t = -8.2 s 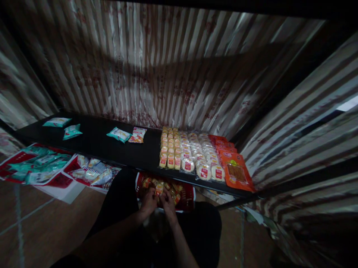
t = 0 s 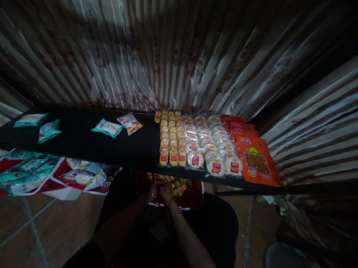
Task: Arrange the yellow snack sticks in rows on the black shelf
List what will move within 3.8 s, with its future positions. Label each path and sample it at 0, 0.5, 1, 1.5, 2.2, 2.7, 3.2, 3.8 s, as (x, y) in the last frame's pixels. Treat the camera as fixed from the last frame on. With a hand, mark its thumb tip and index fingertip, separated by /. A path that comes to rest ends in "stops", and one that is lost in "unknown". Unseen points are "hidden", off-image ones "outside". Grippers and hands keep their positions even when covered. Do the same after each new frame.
right hand: (158, 187)/(156, 184) (162, 188)/(159, 185) (163, 187)/(161, 188) (166, 190)/(164, 191) (168, 190)/(166, 190) (172, 187)/(170, 191) (175, 185)/(169, 189) (164, 192)/(162, 187)

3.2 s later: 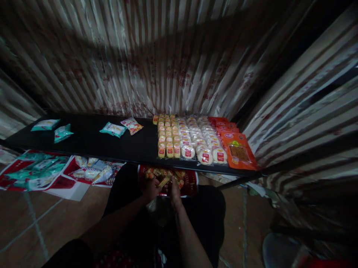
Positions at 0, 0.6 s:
right hand: (173, 175)/(168, 180) (163, 180)/(162, 179)

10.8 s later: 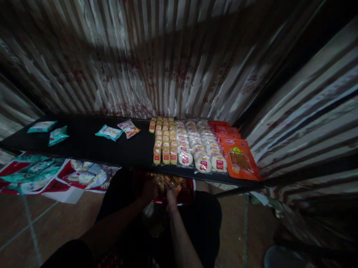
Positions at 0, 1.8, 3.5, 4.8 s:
yellow wrapped snack stick: hidden (163, 187) (152, 184) (145, 171)

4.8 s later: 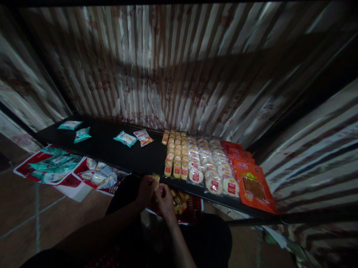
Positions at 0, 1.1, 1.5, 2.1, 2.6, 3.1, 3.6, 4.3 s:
yellow wrapped snack stick: (156, 182) (154, 166) (153, 164) (154, 161) (156, 156) (157, 153) (160, 148) (162, 145)
left hand: (156, 181)/(153, 179) (151, 169)/(152, 162) (151, 166)/(149, 160) (150, 163)/(152, 161) (153, 160)/(155, 159) (151, 151)/(156, 154) (154, 148)/(159, 149) (156, 144)/(161, 145)
right hand: (156, 189)/(157, 188) (156, 172)/(156, 168) (156, 170)/(156, 165) (156, 168)/(153, 167) (156, 164)/(153, 163) (157, 162)/(154, 159) (158, 157)/(155, 155) (159, 152)/(156, 151)

